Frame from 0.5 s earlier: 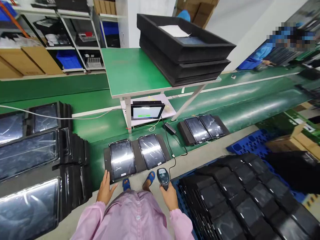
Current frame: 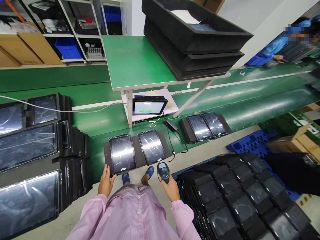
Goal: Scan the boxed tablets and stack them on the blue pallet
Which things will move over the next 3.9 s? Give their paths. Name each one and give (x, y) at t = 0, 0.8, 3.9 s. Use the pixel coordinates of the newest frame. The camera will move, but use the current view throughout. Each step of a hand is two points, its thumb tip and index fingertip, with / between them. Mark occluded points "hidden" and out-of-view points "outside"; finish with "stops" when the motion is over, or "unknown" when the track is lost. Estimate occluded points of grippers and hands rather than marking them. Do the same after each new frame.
handheld barcode scanner: (163, 171) (127, 186) hidden
left hand: (115, 174)/(109, 165) (109, 180)/(110, 169) (157, 135)/(151, 133)
right hand: (163, 179)/(163, 176) (123, 197)/(125, 189) unknown

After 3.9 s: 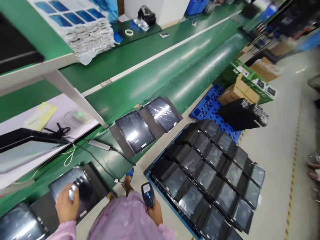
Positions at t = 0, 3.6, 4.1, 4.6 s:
handheld barcode scanner: hidden (128, 222) (127, 211) (129, 216)
left hand: (80, 187)/(75, 181) (75, 207)/(70, 198) (134, 216)/(134, 215) (136, 217)/(135, 221)

